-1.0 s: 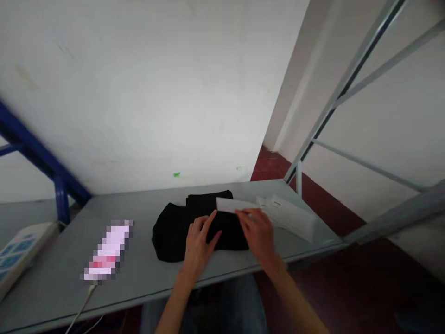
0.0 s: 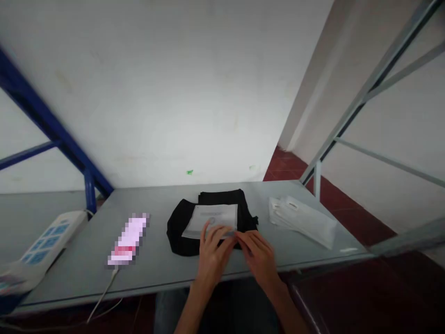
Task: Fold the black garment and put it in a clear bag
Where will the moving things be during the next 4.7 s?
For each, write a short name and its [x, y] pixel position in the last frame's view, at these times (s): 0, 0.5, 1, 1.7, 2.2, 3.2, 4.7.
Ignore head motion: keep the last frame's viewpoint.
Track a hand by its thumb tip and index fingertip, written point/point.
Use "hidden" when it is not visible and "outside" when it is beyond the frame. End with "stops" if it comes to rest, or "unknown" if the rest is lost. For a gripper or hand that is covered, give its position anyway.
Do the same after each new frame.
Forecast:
clear plastic bag with printed logo: [212, 220] [227, 216] [228, 216] [220, 205] [216, 201] [205, 203] [219, 209]
black garment: [241, 221] [241, 221] [241, 221] [241, 221] [241, 221] [232, 228] hidden
left hand: [234, 238]/[237, 237] [202, 232]/[205, 230] [217, 237]/[219, 238] [211, 223]/[215, 219] [212, 216]/[214, 205] [207, 216]/[210, 203] [212, 229]/[218, 220]
right hand: [240, 239]/[232, 233] [260, 227]/[252, 222] [260, 227]/[252, 225] [224, 219]/[224, 211] [245, 206]/[243, 203] [235, 215]/[238, 208] unknown

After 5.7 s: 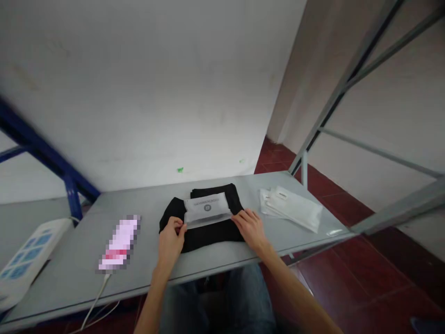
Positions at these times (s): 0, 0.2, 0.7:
black garment: [208, 212] [215, 213] [217, 214]
left hand: [186, 224]/[183, 225] [191, 224]/[189, 223] [201, 223]/[199, 216]
right hand: [232, 218]/[229, 221] [236, 221]/[234, 215] [218, 220]/[218, 210]

